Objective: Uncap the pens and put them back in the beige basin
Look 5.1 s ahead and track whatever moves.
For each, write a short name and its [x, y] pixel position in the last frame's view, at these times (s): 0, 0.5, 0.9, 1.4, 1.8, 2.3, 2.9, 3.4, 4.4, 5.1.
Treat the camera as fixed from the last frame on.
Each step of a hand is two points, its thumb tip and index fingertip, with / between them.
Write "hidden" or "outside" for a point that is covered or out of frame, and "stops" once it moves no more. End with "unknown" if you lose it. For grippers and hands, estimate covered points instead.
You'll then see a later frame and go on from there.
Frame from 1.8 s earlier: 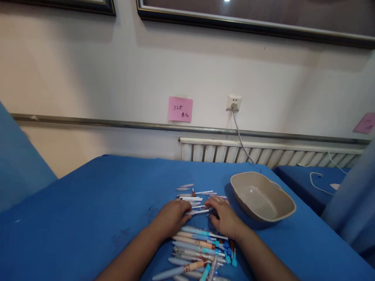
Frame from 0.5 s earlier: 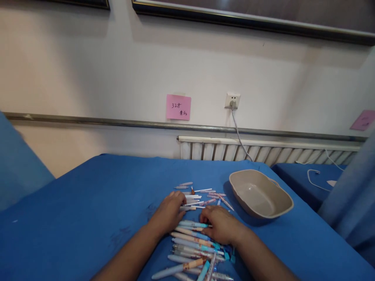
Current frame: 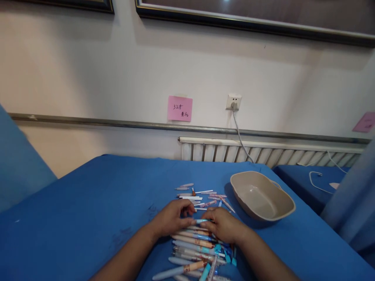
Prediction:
light blue pen with teal grip: [199, 222] [196, 207] [196, 204] [197, 209] [197, 210] [206, 206] hidden hidden hidden hidden
grey pen with pink patterned grip: [199, 229] [199, 229] [199, 229] [199, 229] [199, 229] [199, 229] [196, 222] [195, 214] [198, 212] [199, 206]
left hand: [194, 220]/[194, 215] [184, 206]/[184, 207] [184, 198]/[183, 204] [193, 209]/[193, 198] [193, 210]/[195, 194] [189, 209]/[195, 203] [178, 192]/[179, 194] [190, 206]/[191, 212] [197, 220]/[198, 207] [186, 208]/[189, 210]
right hand: [202, 224]/[203, 229] [210, 207]/[208, 211] [208, 212]/[205, 200] [204, 211]/[199, 213] [204, 211]/[200, 212] [209, 209]/[206, 207] [207, 226]/[204, 225] [205, 217]/[204, 219] [205, 215]/[204, 214] [210, 207]/[210, 211]

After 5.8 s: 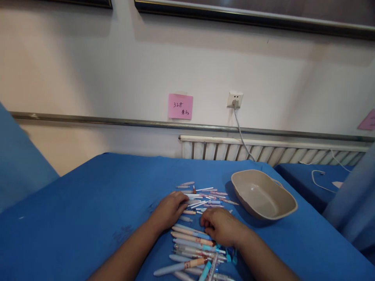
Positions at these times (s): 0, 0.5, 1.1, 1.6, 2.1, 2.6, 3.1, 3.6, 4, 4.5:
light blue pen with blue clip: [194, 230] [195, 226] [201, 210] stops
left hand: [187, 205]/[190, 205] [190, 206]/[193, 210] [194, 208]/[192, 213] [193, 207]/[195, 189] [192, 204]/[196, 198] [194, 209]/[197, 194] [193, 205]/[197, 198] [194, 210]/[197, 194] [194, 208]/[196, 197] [196, 210]/[194, 211]
right hand: [208, 231]/[201, 228] [201, 235]/[201, 235] [204, 215]/[200, 218] [205, 215]/[201, 218] [205, 215]/[202, 219] [205, 215]/[200, 219] [204, 215]/[200, 218] [204, 214]/[199, 216] stops

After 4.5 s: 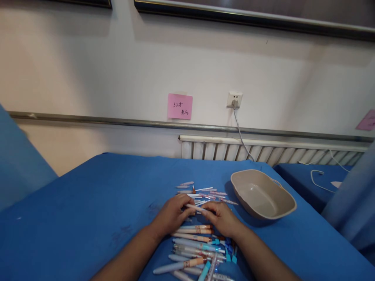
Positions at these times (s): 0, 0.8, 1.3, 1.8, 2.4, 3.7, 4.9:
left hand: [195, 210]/[194, 211] [195, 208]/[196, 206] [187, 206]/[189, 205] [188, 229]/[192, 227] [187, 224]/[194, 221] [190, 229]/[199, 224] [190, 225]/[194, 218]
right hand: [203, 212]/[198, 214] [205, 211]/[205, 213] [213, 214]/[210, 208] [206, 234]/[203, 229] [215, 217]/[212, 214] [228, 213]/[221, 211] [202, 225]/[199, 226]

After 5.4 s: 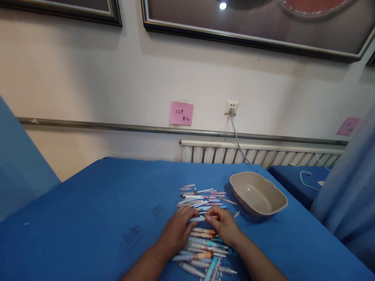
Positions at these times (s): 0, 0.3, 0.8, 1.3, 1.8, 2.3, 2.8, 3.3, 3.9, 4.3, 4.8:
grey-blue pen with peach grip: [199, 219] [199, 219] [202, 213] [203, 210] hidden hidden hidden hidden hidden hidden hidden
peach pen with brown clip: [202, 230] [202, 230] [202, 230] [202, 230] [199, 226] [198, 222] [200, 217] [201, 213] hidden hidden hidden
peach pen with brown clip: [200, 235] [200, 235] [200, 235] [200, 235] [200, 235] [200, 235] [200, 235] [200, 235] [200, 235] [200, 234] [201, 220]
left hand: [197, 221]/[200, 216] [197, 223]/[200, 207] [193, 216]/[194, 215] [188, 211]/[189, 212] [192, 220]/[196, 217] [199, 226]/[201, 213] [191, 212]/[193, 217] [192, 216]/[193, 219] [197, 224]/[200, 223] [189, 216]/[194, 210] [196, 222]/[197, 218]
right hand: [207, 217]/[207, 221] [207, 217]/[207, 219] [214, 215]/[212, 215] [221, 210]/[218, 215] [209, 229]/[203, 227] [208, 223]/[207, 225] [211, 220]/[208, 220] [216, 218]/[213, 219] [210, 222]/[208, 222] [208, 228]/[206, 223] [211, 223]/[207, 224]

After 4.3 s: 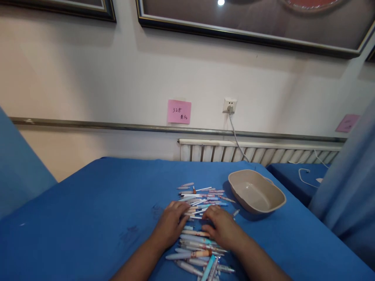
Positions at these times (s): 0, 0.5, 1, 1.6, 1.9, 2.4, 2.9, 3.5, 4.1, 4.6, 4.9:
peach pen with brown clip: [197, 233] [199, 219] [198, 216] [199, 217] [200, 214] [191, 213] [189, 210] hidden hidden hidden hidden
pale blue pen: hidden hidden hidden [195, 237] [195, 237] [195, 237] [195, 237] [198, 226] [198, 219] [198, 215] hidden
left hand: [187, 215]/[192, 209] [194, 221]/[195, 217] [193, 220]/[197, 211] [191, 214]/[194, 207] [190, 215]/[192, 219] [191, 215]/[192, 216] [186, 214]/[189, 213] [191, 219]/[194, 216] [194, 221]/[197, 216] [185, 210]/[187, 214] [197, 227]/[198, 220]
right hand: [207, 227]/[205, 222] [209, 222]/[205, 223] [205, 217]/[202, 218] [206, 216]/[204, 218] [208, 213]/[206, 215] [208, 221]/[204, 207] [216, 215]/[214, 215] [206, 232]/[203, 233] [207, 221]/[206, 221] [215, 224]/[211, 223] [210, 226]/[206, 223]

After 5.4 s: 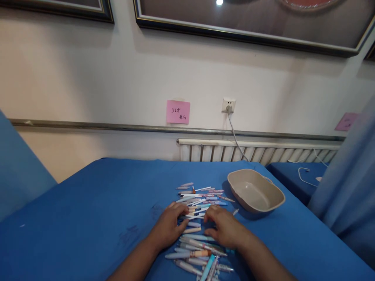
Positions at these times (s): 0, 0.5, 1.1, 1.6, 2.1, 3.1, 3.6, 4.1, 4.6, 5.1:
light blue pen with teal grip: [199, 237] [197, 219] [198, 220] [198, 216] [205, 223] [202, 224] hidden hidden hidden hidden
grey patterned pen: [198, 244] [198, 244] [198, 244] [198, 244] [198, 244] [198, 244] [197, 244] [195, 221] [197, 222] [196, 218]
left hand: [187, 219]/[189, 217] [196, 223]/[197, 217] [192, 214]/[194, 216] [184, 208]/[188, 208] [192, 216]/[194, 214] [195, 223]/[197, 225] [190, 219]/[193, 221] [196, 222]/[196, 221] [194, 219]/[193, 225] [187, 210]/[188, 218]
right hand: [212, 229]/[207, 221] [206, 224]/[204, 224] [208, 220]/[205, 220] [212, 215]/[209, 216] [210, 226]/[207, 224] [208, 227]/[206, 224] [203, 249]/[201, 239] [205, 223]/[204, 225] [205, 224]/[204, 226] [208, 220]/[206, 222]

